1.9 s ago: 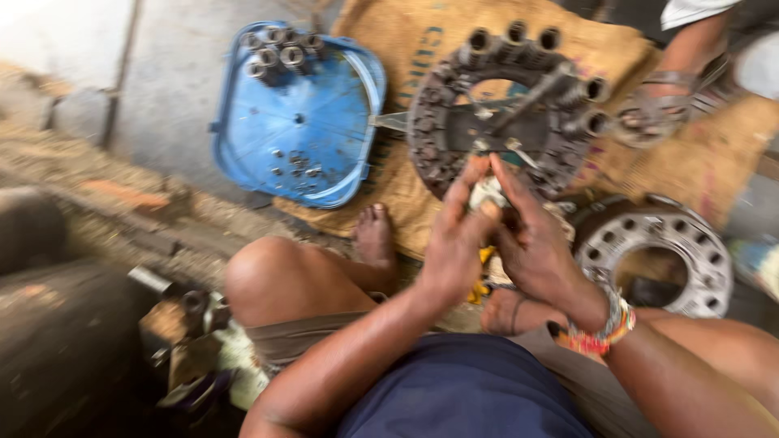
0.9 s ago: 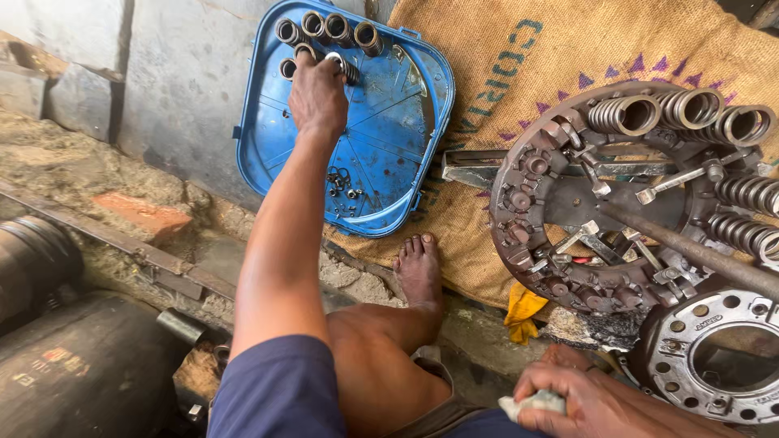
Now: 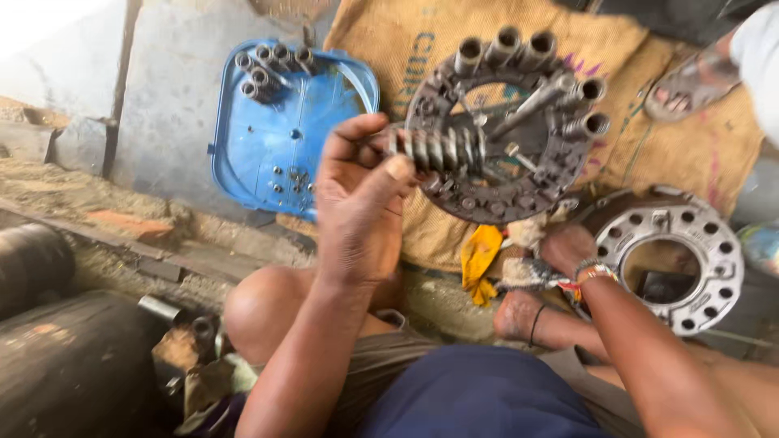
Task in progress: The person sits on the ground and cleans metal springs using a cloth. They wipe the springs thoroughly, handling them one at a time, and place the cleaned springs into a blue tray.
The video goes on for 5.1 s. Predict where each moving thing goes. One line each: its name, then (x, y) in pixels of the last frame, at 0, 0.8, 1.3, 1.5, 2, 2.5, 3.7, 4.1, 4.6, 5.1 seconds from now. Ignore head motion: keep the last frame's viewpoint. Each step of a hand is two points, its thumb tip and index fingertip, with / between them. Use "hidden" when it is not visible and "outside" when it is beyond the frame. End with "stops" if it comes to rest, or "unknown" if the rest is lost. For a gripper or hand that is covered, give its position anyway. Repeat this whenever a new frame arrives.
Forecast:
steel coil spring: (438, 150) outside outside outside outside outside (585, 435) outside (667, 401) (727, 341)
grease-stained beige knit cloth: (529, 253) outside (596, 427) (568, 418) outside (644, 421) outside outside outside outside
left hand: (397, 162)/(379, 123) (473, 245)/(475, 177) (490, 272)/(490, 210) (499, 281)/(502, 233) (539, 317)/(527, 269) (503, 262)/(502, 235) (548, 333)/(562, 301) (518, 283)/(525, 240) (541, 288)/(539, 226) (539, 279)/(531, 271)
right hand: (545, 243)/(549, 240) (609, 306)/(603, 306) (678, 314)/(669, 297) (591, 341)/(619, 292) (577, 273)/(599, 254) (645, 299)/(625, 285) (576, 249)/(542, 258) (560, 276)/(551, 275) (661, 273)/(619, 236) (727, 270)/(670, 231)

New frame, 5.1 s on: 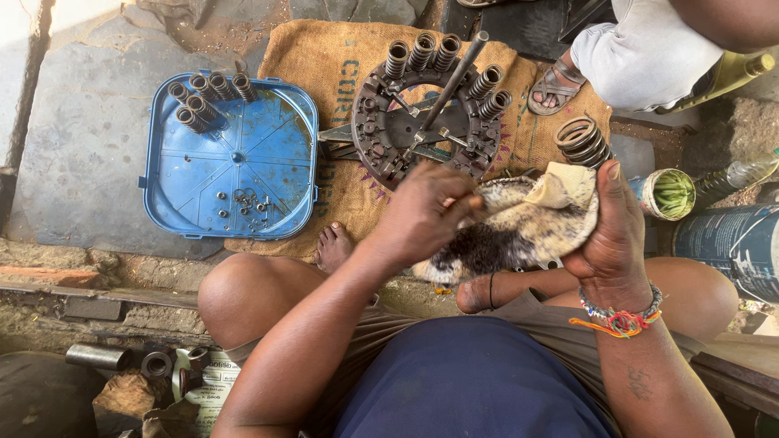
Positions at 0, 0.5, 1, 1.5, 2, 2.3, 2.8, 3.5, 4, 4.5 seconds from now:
steel coil spring: (585, 146) (580, 175) (604, 178) (506, 226) (513, 217) (604, 193) (402, 252) (512, 193) (482, 188) (497, 197)
grease-stained beige knit cloth: (517, 225) (522, 222) (481, 215) (472, 182) (464, 218) (484, 202) (486, 205) (428, 199) (417, 216) (422, 214)
left hand: (481, 201)/(475, 200) (469, 196)/(457, 188) (477, 191)/(477, 197) (464, 176)/(462, 181) (476, 194)/(473, 202) (420, 180)/(407, 184) (475, 213)/(470, 211) (465, 210)/(461, 208) (458, 211)/(454, 207) (455, 212)/(453, 207)
right hand: (616, 167)/(575, 153) (598, 195)/(578, 170) (605, 194)/(585, 176) (529, 238)/(501, 219) (550, 219)/(505, 205) (642, 201)/(598, 192) (430, 267)/(416, 258) (530, 197)/(516, 202) (489, 193)/(493, 190) (495, 205)/(493, 195)

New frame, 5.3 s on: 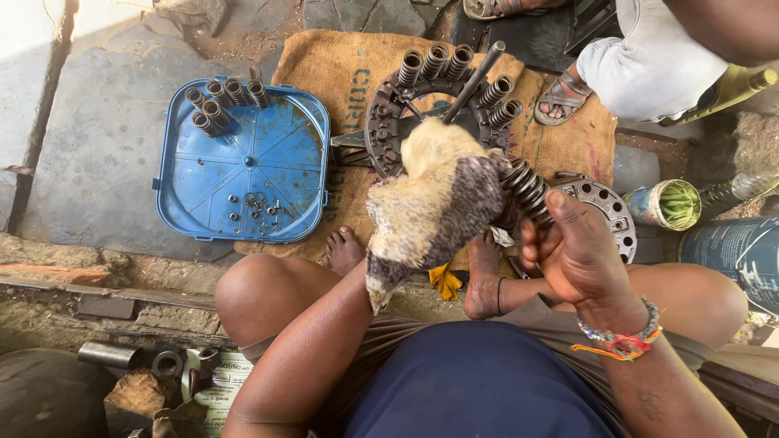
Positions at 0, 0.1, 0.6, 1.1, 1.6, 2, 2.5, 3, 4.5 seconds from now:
steel coil spring: (528, 191) (522, 197) (516, 216) (522, 220) (538, 210) (513, 217) (511, 205) (494, 208) (475, 206)
grease-stained beige knit cloth: (436, 204) (433, 197) (444, 224) (444, 233) (440, 215) (435, 234) (433, 225) (425, 216) (431, 230)
left hand: (476, 215)/(475, 211) (478, 215)/(477, 211) (487, 216)/(487, 209) (492, 219)/(493, 212) (489, 217)/(490, 211) (484, 213)/(486, 207) (481, 213)/(482, 205) (479, 213)/(482, 205) (476, 206)/(482, 198)
right hand: (556, 197)/(537, 212) (543, 195)/(526, 209) (528, 210)/(513, 205) (545, 196)/(517, 199) (571, 181)/(532, 205) (495, 232)/(512, 190) (497, 226)/(515, 185) (487, 227)/(504, 185) (519, 205)/(486, 216)

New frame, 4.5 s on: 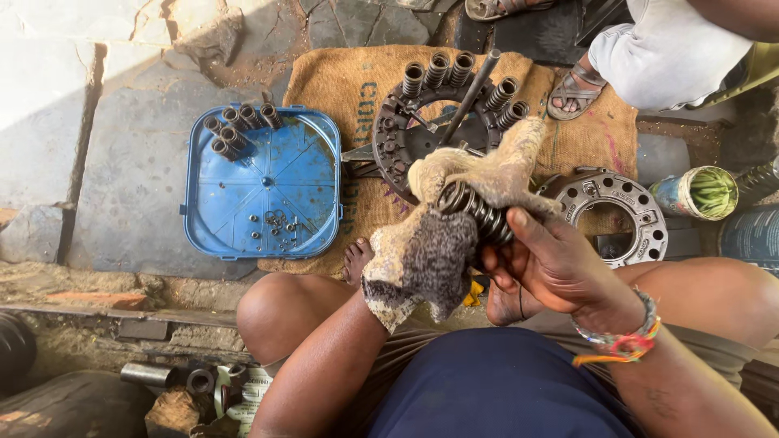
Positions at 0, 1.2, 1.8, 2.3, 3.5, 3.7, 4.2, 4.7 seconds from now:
steel coil spring: (476, 212) (486, 208) (484, 211) (489, 212) (487, 215) (494, 204) (487, 196) (491, 185)
left hand: (478, 211)/(484, 202) (480, 198)/(488, 187) (482, 196)/(491, 184) (483, 195)/(493, 182) (487, 187)/(501, 173) (485, 187)/(501, 173) (485, 188)/(500, 174) (475, 198)/(490, 185)
right hand: (517, 209)/(487, 221) (484, 238)/(516, 205) (491, 250)/(502, 230) (506, 230)/(497, 239) (537, 212)/(498, 238) (511, 239)/(513, 247) (476, 242)/(489, 252) (503, 210)/(506, 172)

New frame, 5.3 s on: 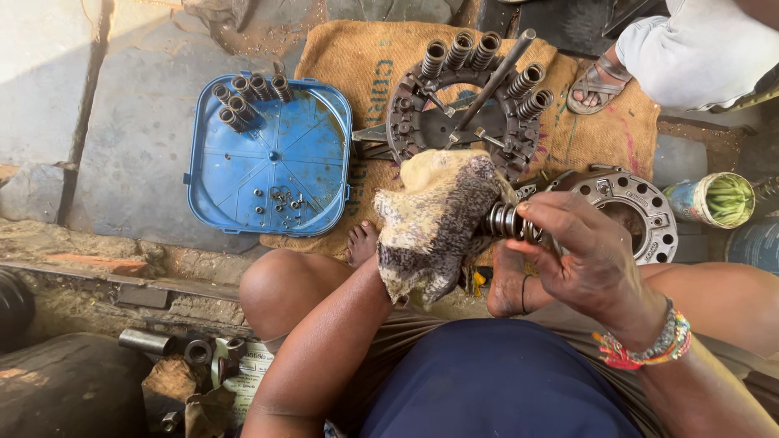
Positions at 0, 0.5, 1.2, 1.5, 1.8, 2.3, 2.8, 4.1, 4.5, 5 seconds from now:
steel coil spring: (514, 223) (515, 216) (519, 207) (552, 182) (542, 188) (538, 188) (523, 216) (553, 175) (532, 200) (513, 216)
grease-stained beige knit cloth: (438, 219) (440, 207) (436, 209) (427, 191) (450, 191) (448, 200) (450, 204) (433, 189) (448, 196) (441, 200)
left hand: (460, 176)/(477, 169) (458, 186)/(473, 180) (468, 169)/(486, 163) (459, 167)/(477, 161) (471, 181)/(487, 177) (466, 181)/(483, 178) (472, 189)/(487, 187) (466, 161)/(485, 159) (453, 177)/(470, 177) (463, 160)/(481, 158)
right hand: (509, 245)/(525, 209) (510, 240)/(523, 199) (509, 230)/(527, 188) (555, 208)/(569, 170) (556, 200)/(548, 193) (534, 206)/(538, 184) (502, 227)/(520, 191) (549, 203)/(575, 167) (558, 198)/(520, 221) (511, 231)/(526, 208)

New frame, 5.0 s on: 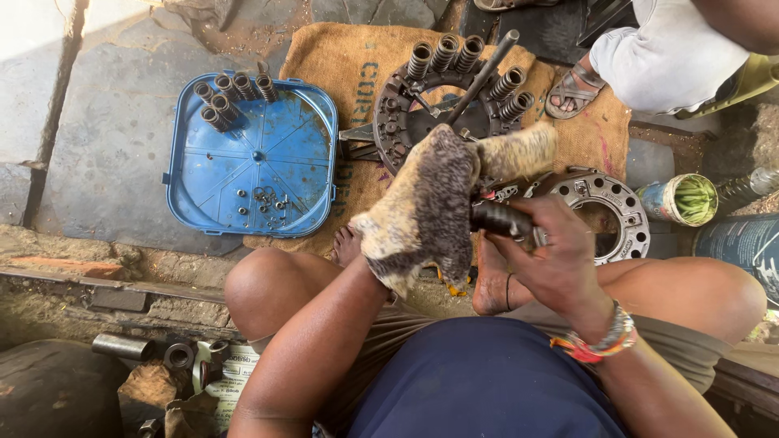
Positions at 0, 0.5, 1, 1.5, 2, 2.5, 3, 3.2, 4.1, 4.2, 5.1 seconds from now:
steel coil spring: (502, 220) (585, 172) (603, 174) (770, 147) (515, 212) (494, 169) (487, 163) (485, 178) (483, 174) (489, 180) (495, 177)
grease-stained beige knit cloth: (432, 204) (446, 212) (442, 215) (554, 240) (505, 257) (512, 207) (469, 221) (500, 214) (478, 218) (441, 169) (517, 181)
left hand: (454, 166)/(471, 165) (459, 176)/(481, 170) (462, 216)/(475, 200) (436, 196)/(457, 202) (506, 224)/(529, 180) (491, 201)/(480, 162) (477, 177)/(468, 155) (493, 196)/(482, 163) (494, 167)/(473, 177) (481, 160)/(480, 191) (502, 194)/(471, 172)
right hand: (500, 234)/(515, 212) (593, 197)/(576, 189) (611, 198)/(578, 188) outside/(728, 178) (516, 237)/(512, 215) (530, 169)/(542, 160) (478, 198)/(483, 155) (493, 179)/(494, 150) (495, 173)/(498, 163) (498, 166)/(499, 160) (494, 166)/(503, 163)

